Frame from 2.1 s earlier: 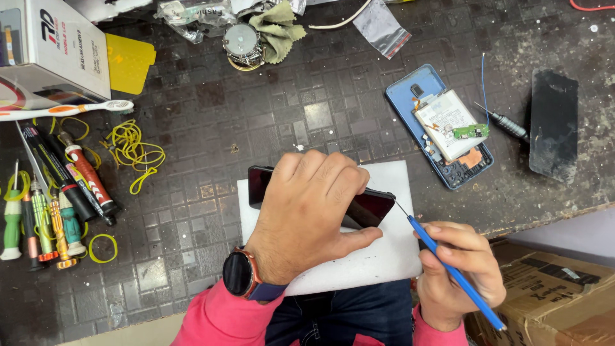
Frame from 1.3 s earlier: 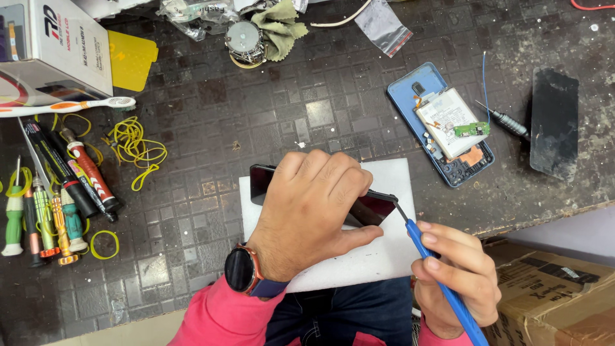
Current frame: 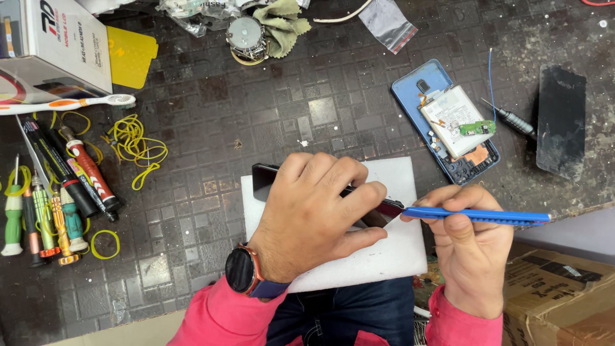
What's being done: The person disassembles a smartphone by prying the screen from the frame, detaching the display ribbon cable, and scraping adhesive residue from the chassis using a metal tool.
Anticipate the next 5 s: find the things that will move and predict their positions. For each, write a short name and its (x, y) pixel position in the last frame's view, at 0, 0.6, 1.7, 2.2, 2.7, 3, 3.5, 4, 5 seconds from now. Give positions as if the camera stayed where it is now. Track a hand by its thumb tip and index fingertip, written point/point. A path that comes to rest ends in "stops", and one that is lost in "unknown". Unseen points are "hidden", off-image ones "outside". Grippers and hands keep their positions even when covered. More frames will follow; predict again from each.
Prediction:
blue utility knife: (476, 216) (487, 258) (487, 255) (518, 185) (331, 86) (274, 70) stops
thin dark plastic sheet: (561, 122) (561, 122) (561, 122) (561, 122) (561, 122) (570, 108) (611, 109) outside (518, 241)
left hand: (382, 234)/(377, 195) (378, 229)/(385, 207) (386, 221)/(387, 209) (387, 226)/(391, 212) (390, 228)/(392, 212) (388, 226)/(390, 210) (390, 225)/(390, 211) (387, 223)/(387, 209) (388, 230)/(389, 213)
right hand: (454, 215)/(446, 211) (437, 246)/(449, 238) (442, 248)/(451, 240) (528, 183)/(489, 191) (415, 105)/(421, 88) (532, 138)/(590, 129) (604, 149)/outside outside (431, 227)/(453, 215)

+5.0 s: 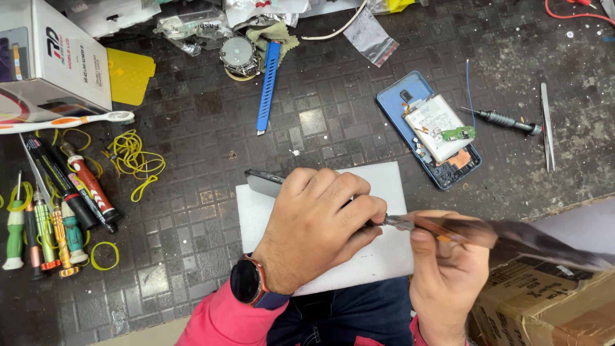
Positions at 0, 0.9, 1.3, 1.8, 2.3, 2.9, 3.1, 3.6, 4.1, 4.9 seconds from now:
thin dark plastic sheet: (500, 238) (468, 247) (456, 242) (434, 244) (444, 231) (475, 241) (482, 263) (464, 281) (494, 238) (475, 222)
black phone frame: (315, 195) (321, 200) (322, 198) (324, 200) (322, 197) (322, 197) (323, 199) (323, 198) (342, 195) (335, 204)
phone display panel with orange ribbon cable: (313, 202) (319, 209) (321, 208) (322, 210) (320, 208) (320, 208) (321, 209) (322, 209) (342, 197) (336, 208)
left hand: (379, 232)/(378, 215) (334, 188)/(334, 186) (280, 166)/(269, 152) (273, 159)/(272, 162) (270, 156)/(263, 161) (274, 158)/(265, 164) (275, 158)/(266, 164) (277, 159)/(268, 164) (267, 163)/(268, 148) (311, 221)/(307, 206)
right hand: (420, 229)/(440, 217) (397, 228)/(409, 221) (394, 227)/(401, 224) (393, 228)/(404, 224) (392, 228)/(402, 221) (402, 223)/(409, 221) (407, 228)/(426, 227) (398, 224)/(415, 228) (436, 216)/(458, 217) (427, 197)/(426, 203)

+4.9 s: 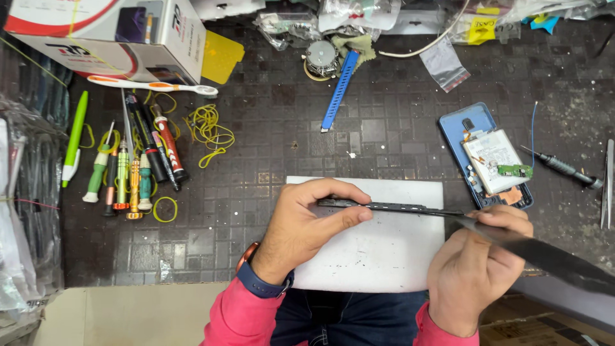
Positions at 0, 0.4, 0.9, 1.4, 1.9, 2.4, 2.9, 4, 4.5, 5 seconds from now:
thin dark plastic sheet: (533, 252) (535, 250) (526, 265) (514, 272) (485, 281) (469, 279) (442, 272) (372, 234) (327, 203) (314, 189)
black phone frame: (389, 207) (389, 209) (390, 209) (389, 209) (389, 209) (387, 209) (387, 209) (376, 207) stops
phone display panel with orange ribbon cable: (389, 210) (389, 213) (390, 214) (389, 213) (389, 215) (387, 214) (385, 214) (376, 211) stops
left hand: (365, 216)/(364, 202) (368, 216)/(364, 203) (370, 220)/(367, 207) (370, 221)/(367, 206) (374, 223)/(368, 206) (375, 221)/(375, 204) (374, 229)/(377, 209) (357, 221)/(359, 208) (361, 216)/(384, 198) (343, 214)/(354, 186)
right hand: (483, 220)/(480, 225) (482, 217)/(482, 224) (460, 219)/(463, 226) (456, 218)/(450, 225) (422, 229)/(428, 225) (416, 225)/(421, 218) (402, 225)/(408, 206) (421, 218)/(416, 207) (412, 212)/(416, 209) (416, 208)/(416, 208)

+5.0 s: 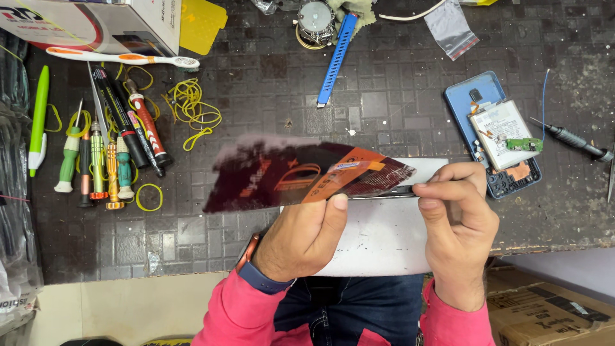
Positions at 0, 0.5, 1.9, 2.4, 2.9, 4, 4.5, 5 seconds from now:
thin dark plastic sheet: (307, 175) (312, 174) (527, 200) (514, 192) (515, 210) (493, 201) (522, 197) (514, 201)
black phone frame: (375, 194) (378, 195) (400, 190) (402, 188) (407, 190) (408, 193) (414, 193) (416, 193)
phone display panel with orange ribbon cable: (375, 197) (378, 198) (400, 195) (402, 192) (407, 194) (408, 201) (414, 198) (415, 199)
left hand: (340, 202)/(351, 170) (340, 205)/(368, 177) (376, 205)/(365, 189) (375, 200)/(368, 185) (377, 202)/(387, 190) (375, 209)/(390, 197) (379, 205)/(386, 193) (373, 209)/(379, 185)
right hand: (418, 193)/(418, 193) (419, 194)/(422, 186) (481, 195)/(477, 193) (490, 199)/(481, 193) (479, 194)/(488, 200) (497, 207)/(478, 202) (529, 200)/(509, 197) (511, 197)/(495, 202)

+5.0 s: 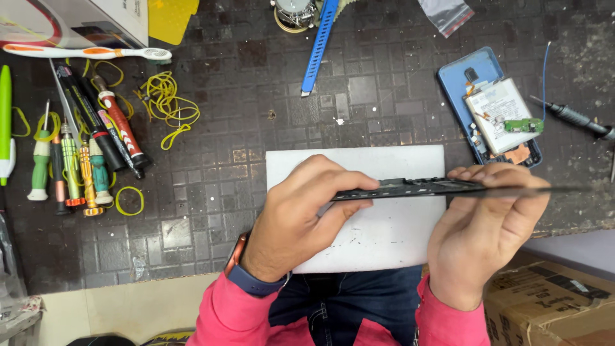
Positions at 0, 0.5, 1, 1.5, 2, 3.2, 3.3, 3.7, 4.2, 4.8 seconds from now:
thin dark plastic sheet: (509, 191) (541, 211) (562, 210) (561, 229) (509, 215) (462, 176) (443, 183) (474, 179) (486, 173) (481, 170)
black phone frame: (406, 187) (398, 199) (408, 188) (395, 189) (392, 186) (390, 170) (388, 179) (384, 173) (388, 170) (384, 153)
phone display panel with orange ribbon cable: (406, 194) (398, 207) (405, 203) (393, 198) (390, 195) (376, 252) (366, 265) (367, 263) (369, 265) (374, 268)
left hand: (361, 207)/(366, 182) (355, 212)/(342, 188) (376, 212)/(367, 190) (370, 201)/(365, 170) (369, 198)/(362, 169) (354, 244)/(360, 232) (356, 260)/(354, 246) (359, 255)/(350, 235) (382, 277)/(378, 194) (372, 262)/(383, 171)
right hand: (506, 187)/(489, 192) (532, 219)/(505, 208) (535, 220)/(547, 222) (523, 230)/(532, 222) (468, 205)/(483, 205) (435, 182)/(447, 165) (434, 186)/(445, 172) (450, 192)/(461, 170) (459, 189)/(474, 165) (453, 194)/(473, 164)

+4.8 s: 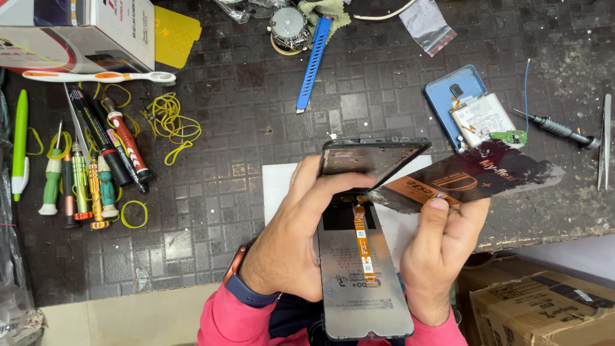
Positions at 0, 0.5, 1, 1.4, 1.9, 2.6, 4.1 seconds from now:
thin dark plastic sheet: (463, 178) (464, 177) (535, 260) (460, 333) hidden hidden hidden
black phone frame: (367, 161) (367, 162) (364, 159) (362, 153) (349, 144) (335, 146) (364, 201)
phone display panel with orange ribbon cable: (360, 269) (363, 262) (362, 265) (365, 263) (364, 267) (391, 293) outside
left hand: (360, 265)/(366, 177) (367, 266)/(364, 184) (371, 259)/(361, 181) (368, 257)/(361, 173) (370, 259)/(355, 158) (374, 269)/(348, 148) (356, 240)/(344, 160)
right hand: (438, 201)/(455, 172) (439, 200)/(451, 171) (525, 258)/(507, 257) (470, 301)/(451, 310) (372, 327)/(380, 313) (383, 325)/(396, 325) outside

